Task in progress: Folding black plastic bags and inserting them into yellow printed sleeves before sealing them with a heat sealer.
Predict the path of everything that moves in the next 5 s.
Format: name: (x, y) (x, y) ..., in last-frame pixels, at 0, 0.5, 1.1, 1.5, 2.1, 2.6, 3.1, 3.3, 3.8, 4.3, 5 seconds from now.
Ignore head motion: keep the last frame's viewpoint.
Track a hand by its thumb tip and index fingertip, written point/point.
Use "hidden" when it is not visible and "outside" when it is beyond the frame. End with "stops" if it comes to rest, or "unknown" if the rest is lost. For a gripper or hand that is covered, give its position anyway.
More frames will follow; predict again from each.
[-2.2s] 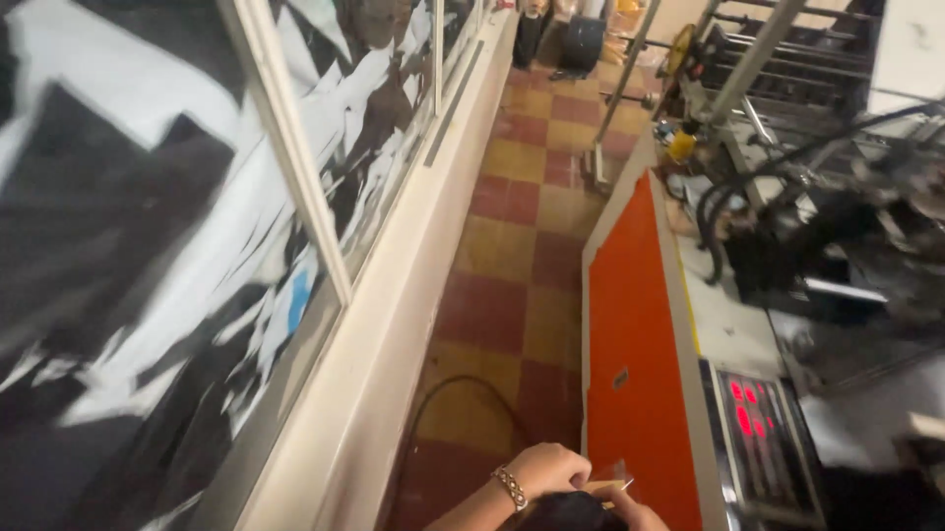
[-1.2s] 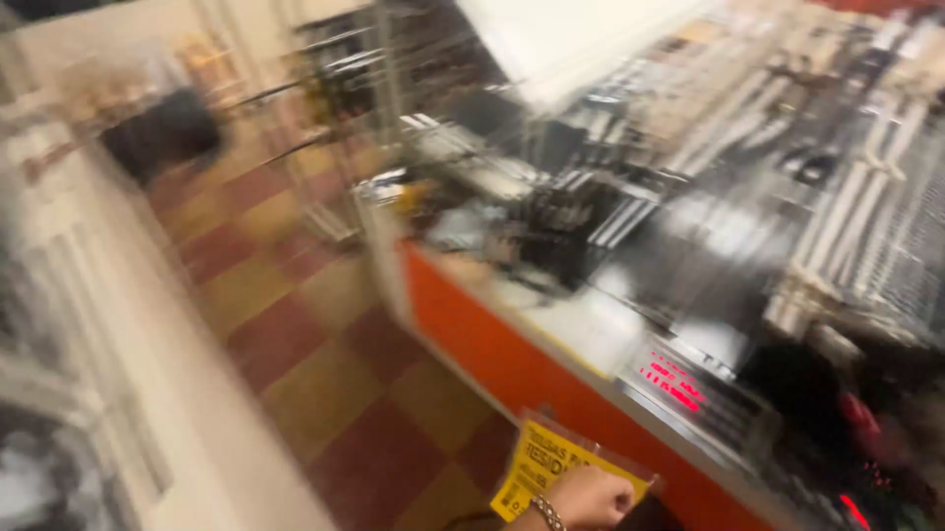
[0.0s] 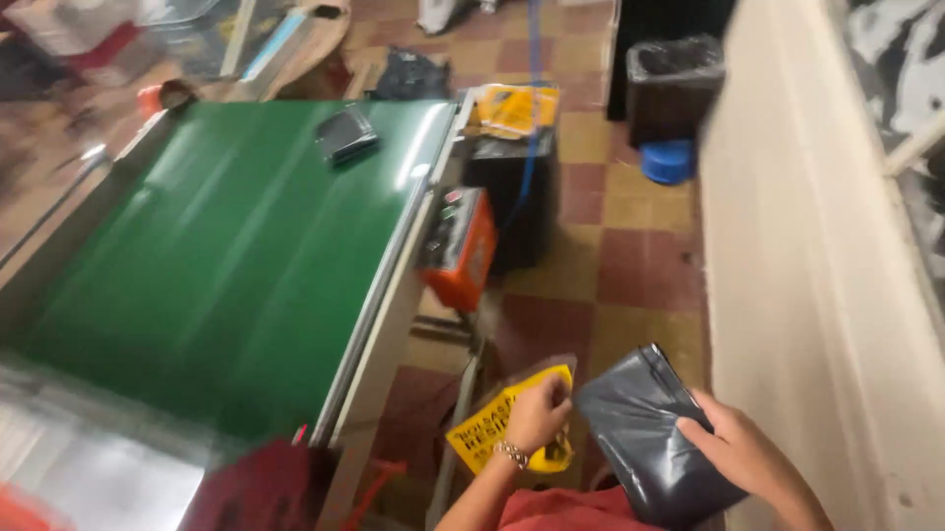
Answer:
yellow printed sleeve: (509, 423) (623, 185) (626, 8) outside (479, 13) (392, 37) (310, 31) (273, 56) (245, 167) (244, 165) (245, 159)
folded black plastic bags: (654, 435) (701, 224) (674, 24) outside outside outside (334, 14) (315, 31) (280, 92) (278, 122) (295, 129)
left hand: (568, 409)/(562, 407) (662, 184)/(656, 185) (645, 14)/(643, 19) outside (470, 18)/(474, 16) (386, 41)/(381, 41) (304, 33)/(309, 28) (250, 57)/(257, 54) (257, 149)/(255, 155) (256, 149)/(257, 148) (239, 144)/(244, 145)
right hand: (680, 424)/(674, 396) (717, 215)/(721, 202) (680, 15)/(668, 11) outside outside outside (322, 3)/(314, 17) (302, 20)/(295, 34) (265, 81)/(258, 92) (266, 112)/(256, 122) (278, 131)/(271, 145)

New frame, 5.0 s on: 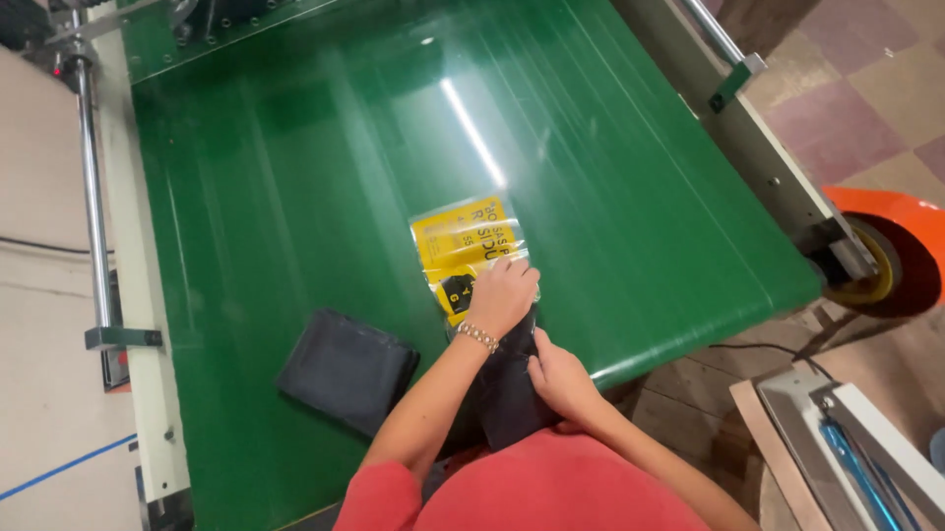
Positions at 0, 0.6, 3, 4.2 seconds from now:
yellow printed sleeve: (471, 260) (484, 233) (517, 286) (477, 315)
folded black plastic bags: (514, 386) (527, 344) hidden hidden
folded black plastic bags: (347, 370) (347, 370) (347, 370) (373, 371)
left hand: (534, 281)/(526, 286) (487, 307)/(476, 311) (429, 379)/(430, 388) outside
right hand: (534, 360)/(532, 333) (543, 293)/(547, 289) (584, 279)/(584, 266) (374, 364)/(392, 347)

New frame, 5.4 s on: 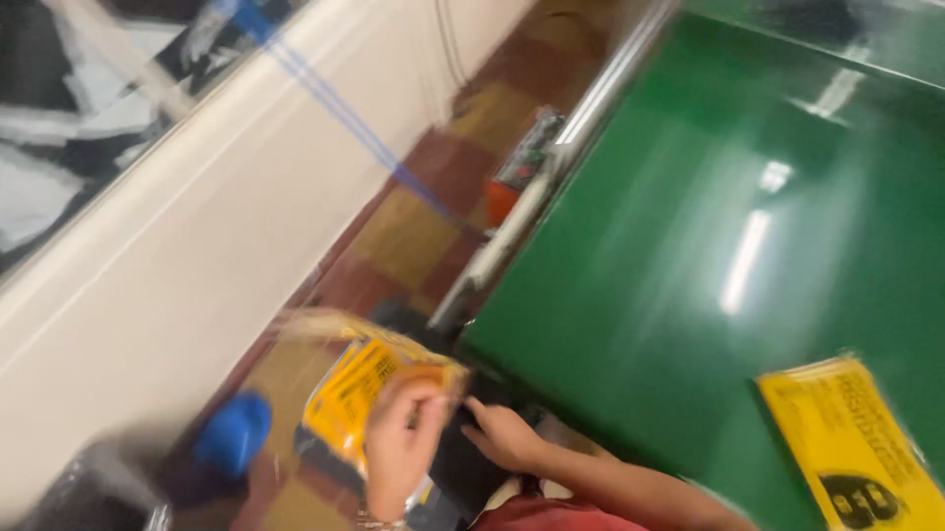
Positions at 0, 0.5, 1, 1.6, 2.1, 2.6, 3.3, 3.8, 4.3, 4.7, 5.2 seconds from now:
yellow printed sleeve: (387, 361) (685, 320) (699, 309) (716, 317) (676, 380) outside outside outside outside outside outside
folded black plastic bags: (470, 450) (764, 501) (739, 454) (704, 446) (662, 470) hidden hidden hidden hidden hidden hidden
left hand: (434, 394)/(438, 395) (697, 366)/(690, 369) (720, 375)/(712, 373) (664, 366)/(655, 368) (597, 423)/(599, 418) (751, 483)/(779, 469) outside outside outside outside outside
right hand: (466, 428)/(468, 405) (793, 516)/(795, 483) (758, 469)/(752, 445) (738, 402)/(733, 423) (730, 458)/(734, 469) outside outside outside outside outside outside

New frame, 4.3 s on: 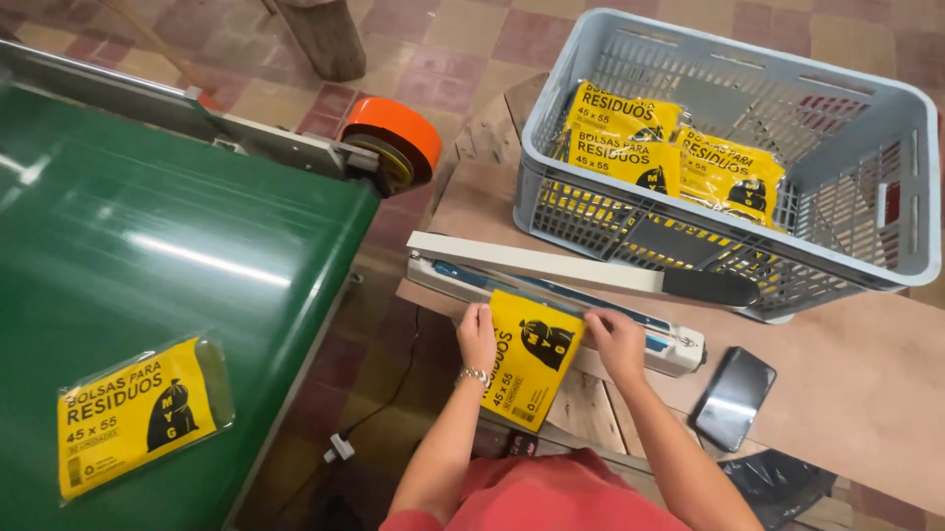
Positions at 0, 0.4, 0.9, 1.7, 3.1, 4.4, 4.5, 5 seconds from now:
yellow printed sleeve: (140, 414) (140, 414) (140, 414) (140, 414) (140, 414) (140, 414) (140, 414) (187, 397)
yellow printed sleeve: (529, 355) (528, 354) (524, 350) (523, 352) (523, 346) (394, 403) (395, 397) (740, 119)
white heat sealer arm with black handle: (580, 270) (581, 269) (561, 290) (559, 291) (560, 289) (577, 274) stops
left hand: (487, 307)/(495, 317) (485, 304)/(492, 311) (479, 296)/(485, 299) (511, 305)/(503, 301) (510, 310)/(503, 302) (277, 393)/(267, 379) (206, 372)/(197, 353) (185, 351)/(190, 360)
right hand: (583, 314)/(584, 314) (570, 263)/(578, 260) (564, 270)/(575, 279) (558, 273)/(580, 289) (555, 276)/(576, 292) (369, 419)/(373, 403) (370, 412)/(380, 403) (749, 164)/(771, 162)

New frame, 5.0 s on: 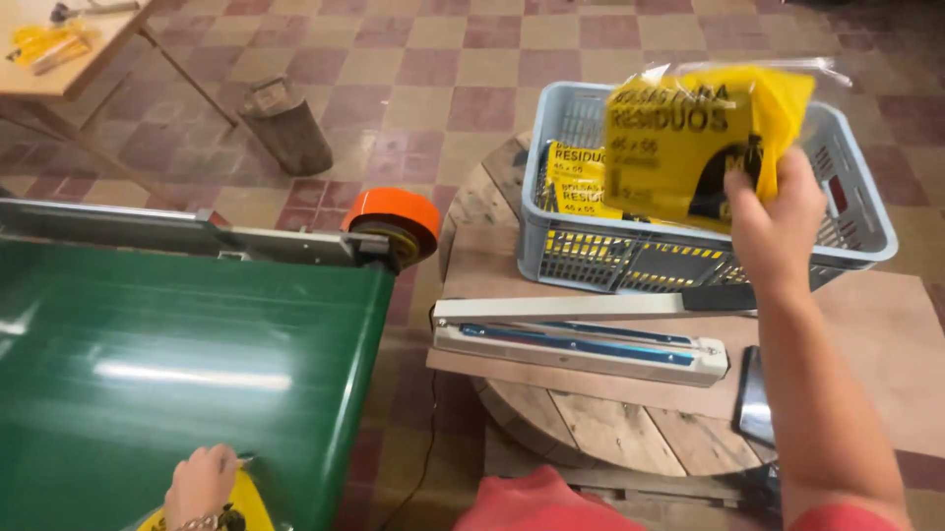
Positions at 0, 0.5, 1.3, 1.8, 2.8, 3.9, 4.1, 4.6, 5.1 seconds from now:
yellow printed sleeve: (236, 509) (350, 454) (582, 398) (574, 396) (572, 400) (555, 378) stops
yellow printed sleeve: (701, 148) (596, 170) stops
white heat sealer arm with black handle: (598, 307) (598, 307) (598, 307) (598, 307) (598, 307) (584, 321) (582, 324) (572, 323) (587, 323)
left hand: (228, 459)/(232, 468) (309, 458)/(317, 451) (534, 357)/(537, 360) (527, 348)/(529, 349) (520, 339)/(522, 340) (505, 335)/(509, 339) (503, 335)/(507, 338) (520, 337)/(507, 339) (549, 349)/(523, 344)
right hand: (735, 181)/(751, 176) (647, 250)/(641, 215) (608, 372)/(609, 361) (620, 347)/(625, 344) (530, 353)/(523, 329) (574, 303)/(587, 313) (576, 306)/(586, 316) stops

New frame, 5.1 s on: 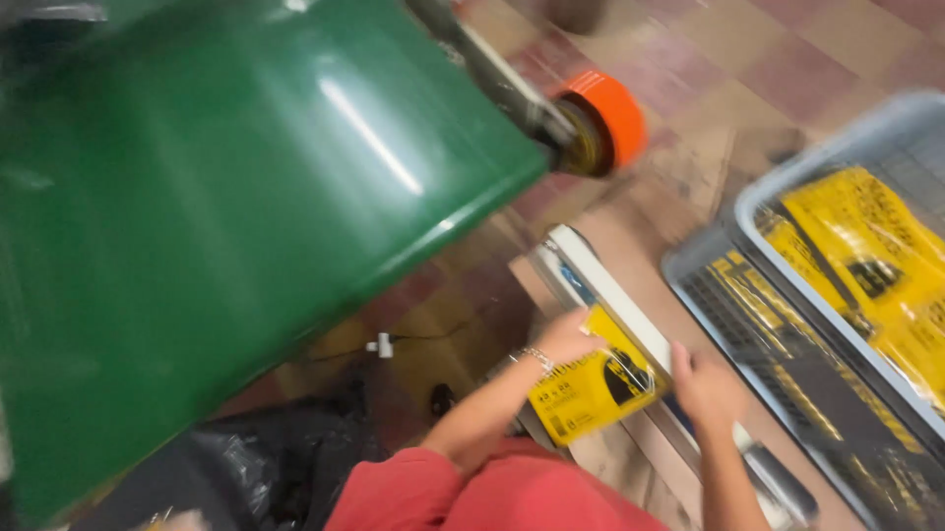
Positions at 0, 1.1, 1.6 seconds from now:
yellow printed sleeve: (594, 382) (598, 383) (634, 396)
white heat sealer arm with black handle: (676, 366) (678, 368) (740, 383)
left hand: (616, 353)/(600, 327) (607, 353)/(606, 341) (613, 390)/(613, 365)
right hand: (676, 346)/(686, 367) (694, 344)/(689, 360) (660, 404)/(677, 377)

